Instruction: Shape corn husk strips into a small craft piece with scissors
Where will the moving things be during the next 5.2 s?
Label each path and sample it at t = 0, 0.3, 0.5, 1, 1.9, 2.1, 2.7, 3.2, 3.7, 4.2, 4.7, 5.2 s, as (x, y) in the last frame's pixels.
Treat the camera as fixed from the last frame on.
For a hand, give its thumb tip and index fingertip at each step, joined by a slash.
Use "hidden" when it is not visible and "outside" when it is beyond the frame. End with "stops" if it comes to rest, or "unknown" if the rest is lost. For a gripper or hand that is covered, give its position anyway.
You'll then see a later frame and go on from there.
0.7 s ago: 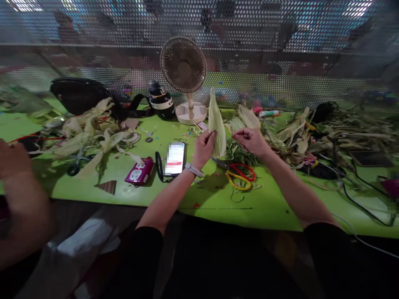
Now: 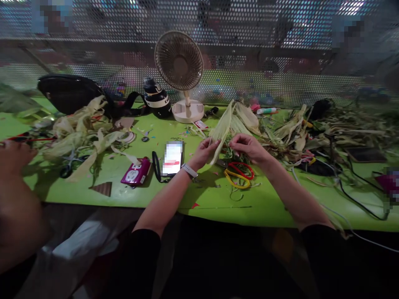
pale green corn husk: (222, 131) (225, 131) (222, 130) (227, 132) (199, 146) (204, 141) (229, 140) (235, 138) (241, 135) (230, 145) stops
left hand: (222, 143)/(221, 144) (221, 144)/(218, 147) (221, 142)/(219, 146) (224, 146)/(223, 144) (204, 131)/(202, 145) (204, 136)/(205, 142) (222, 142)/(216, 141) (227, 145)/(221, 146) (228, 155)/(230, 146) (234, 157)/(230, 153) (231, 162)/(227, 159) (230, 161)/(223, 159)
right hand: (230, 146)/(234, 147) (253, 127)/(258, 130) (285, 111)/(289, 118) (231, 138)/(230, 137) (254, 130)/(261, 128) (223, 154)/(224, 136) (229, 142)/(233, 147) (231, 141)/(233, 143) (237, 135)/(240, 140) (226, 151)/(229, 147) (232, 155)/(230, 150) (229, 151)/(236, 148)

